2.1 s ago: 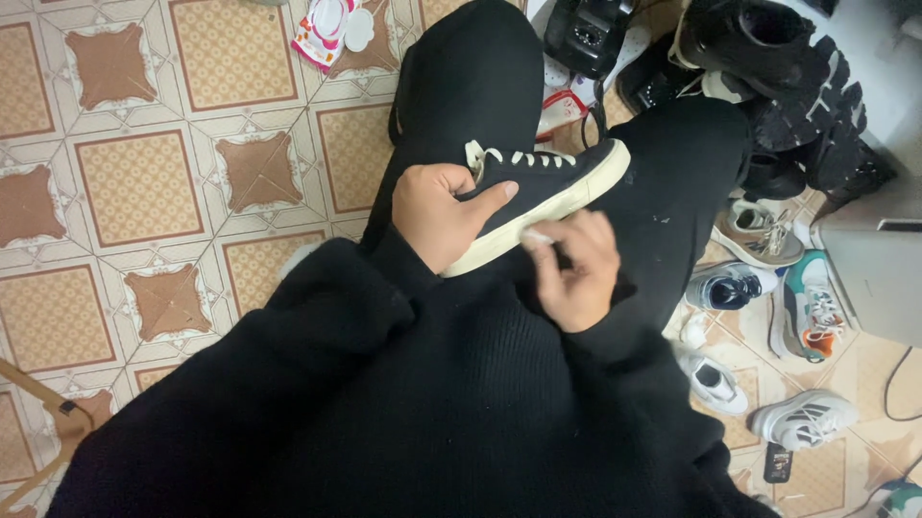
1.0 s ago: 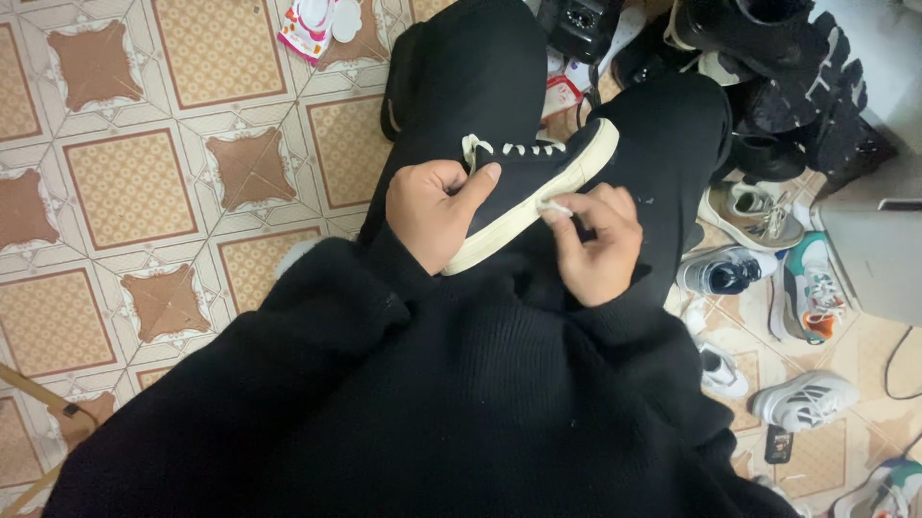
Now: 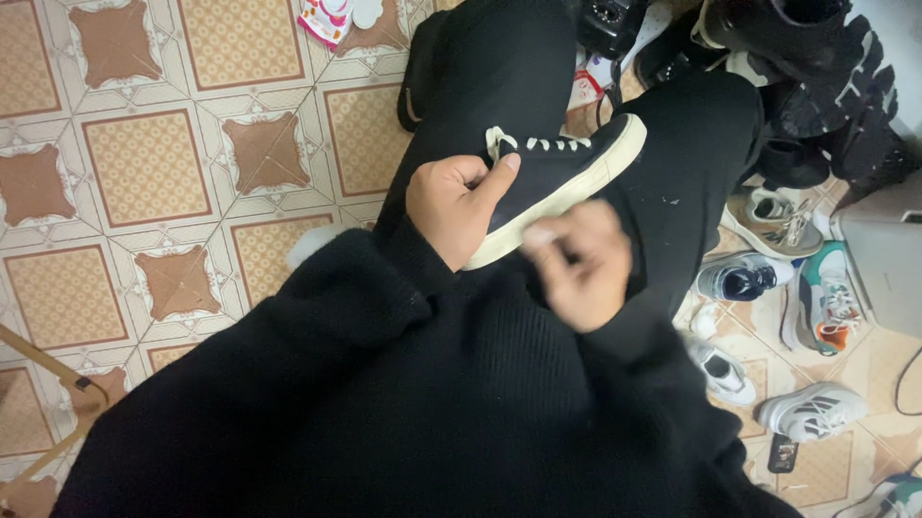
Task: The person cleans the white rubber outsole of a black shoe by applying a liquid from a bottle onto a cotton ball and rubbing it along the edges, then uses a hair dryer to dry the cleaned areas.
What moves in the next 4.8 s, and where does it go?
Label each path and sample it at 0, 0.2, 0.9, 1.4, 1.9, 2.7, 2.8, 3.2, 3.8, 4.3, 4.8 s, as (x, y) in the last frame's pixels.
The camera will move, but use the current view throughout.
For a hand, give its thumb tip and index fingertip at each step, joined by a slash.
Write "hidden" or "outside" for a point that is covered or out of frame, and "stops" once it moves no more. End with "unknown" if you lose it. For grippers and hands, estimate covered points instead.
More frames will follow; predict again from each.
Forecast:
black sneaker with white sole: (550, 178) (551, 178) (551, 178) (549, 177) (549, 179) (555, 207) (557, 208) (559, 208) (560, 207) (559, 208) (552, 210)
small white cotton wad: (536, 236) (555, 216) (534, 232) (553, 209) (520, 238) (571, 271) (560, 278) (546, 292) (562, 295) (609, 262) (569, 262)
left hand: (505, 159)/(494, 202) (505, 160)/(492, 202) (505, 162)/(495, 205) (505, 164)/(495, 205) (489, 159)/(482, 210) (525, 261)/(528, 227) (531, 265)/(531, 227) (534, 273)/(537, 240) (525, 271)/(524, 237) (512, 267)/(521, 250) (508, 318)/(505, 218)
right hand: (524, 230)/(527, 231) (542, 213)/(548, 211) (518, 228)/(521, 229) (542, 210)/(549, 208) (508, 239)/(509, 238) (555, 268)/(565, 261) (553, 276)/(557, 272) (544, 287)/(545, 291) (553, 291)/(553, 290) (605, 261)/(606, 256) (557, 267)/(573, 255)

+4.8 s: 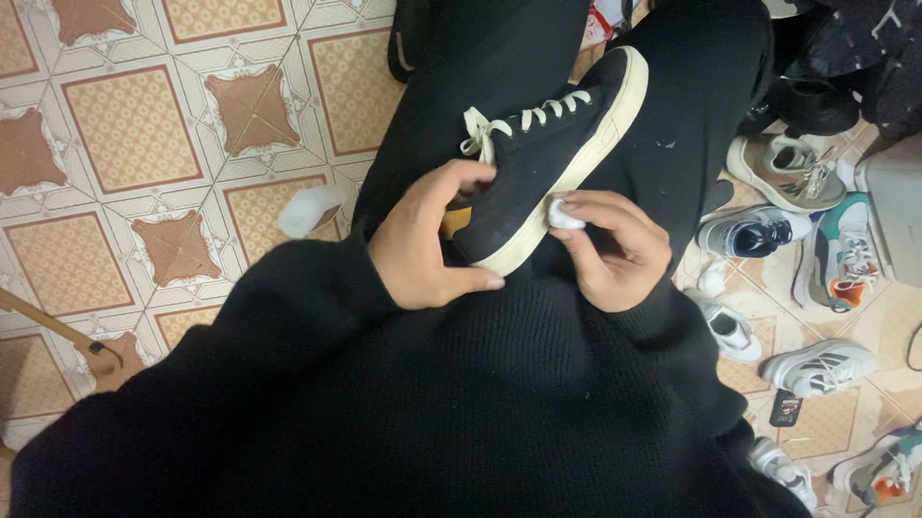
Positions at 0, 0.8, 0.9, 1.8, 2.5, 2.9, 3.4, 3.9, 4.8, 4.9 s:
black sneaker with white sole: (545, 158) (540, 143) (539, 139) (563, 121) (686, 108) (688, 173) (590, 144) (564, 132) (648, 177) (651, 175)
small white cotton wad: (563, 216) (563, 197) (524, 236) (564, 216) (773, 150) (825, 177) (662, 157) (668, 127) (760, 259) (726, 284)
left hand: (499, 278)/(494, 170) (507, 235)/(492, 159) (507, 237)/(492, 160) (586, 195)/(525, 122) (677, 210)/(759, 41) (773, 117)/(863, 75) (651, 83)/(690, 10) (498, 225)/(475, 175) (707, 266)/(727, 241) (708, 265)/(721, 244)
right hand: (551, 222)/(567, 208) (548, 199)/(552, 200) (508, 240)/(515, 236) (551, 214)/(555, 209) (781, 148)/(753, 150) (832, 187)/(811, 166) (655, 153)/(666, 149) (656, 119)/(673, 125) (751, 254)/(739, 249) (713, 273)/(707, 269)

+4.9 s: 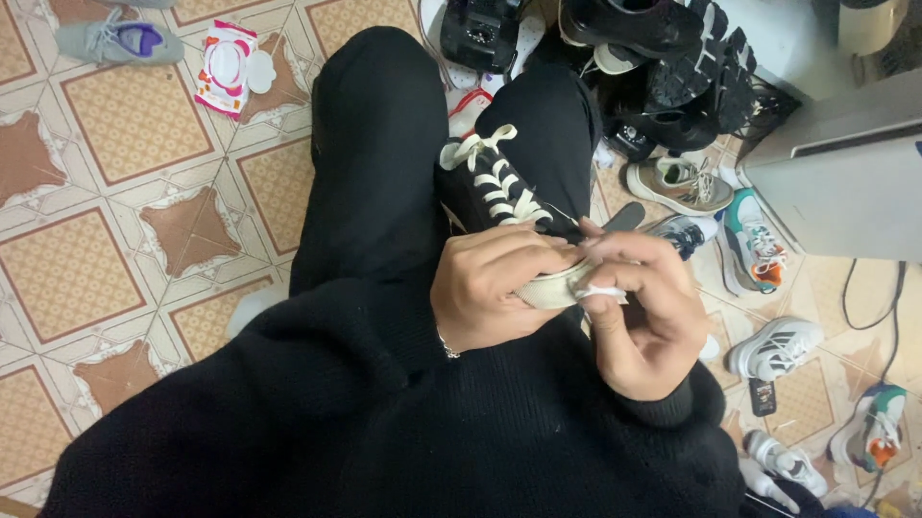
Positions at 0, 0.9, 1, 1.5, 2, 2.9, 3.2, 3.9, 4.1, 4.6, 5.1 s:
black sneaker with white sole: (519, 219) (531, 202) (544, 201) (511, 197) (451, 226) (484, 244) (484, 246) (487, 221) (530, 225) (605, 126) (761, 234)
small white cotton wad: (599, 292) (605, 281) (647, 250) (627, 212) (583, 199) (555, 252) (543, 256) (530, 239) (554, 265) hidden hidden
left hand: (586, 280)/(583, 261) (586, 248)/(600, 227) (596, 236)/(593, 158) (448, 241)/(443, 169) (439, 281)/(394, 239) (431, 303)/(432, 257) (434, 313)/(437, 230) (436, 313)/(471, 282) (449, 311)/(494, 288) (582, 285)/(585, 186) (490, 67)/(498, 67)
right hand: (584, 286)/(585, 284) (589, 276)/(589, 271) (651, 251)/(636, 237) (619, 203)/(624, 214) (574, 189)/(579, 192) (509, 260)/(585, 195) (507, 256)/(587, 192) (491, 237)/(589, 175) (570, 259)/(563, 219) (561, 267)/(597, 167) (606, 189)/(557, 168)

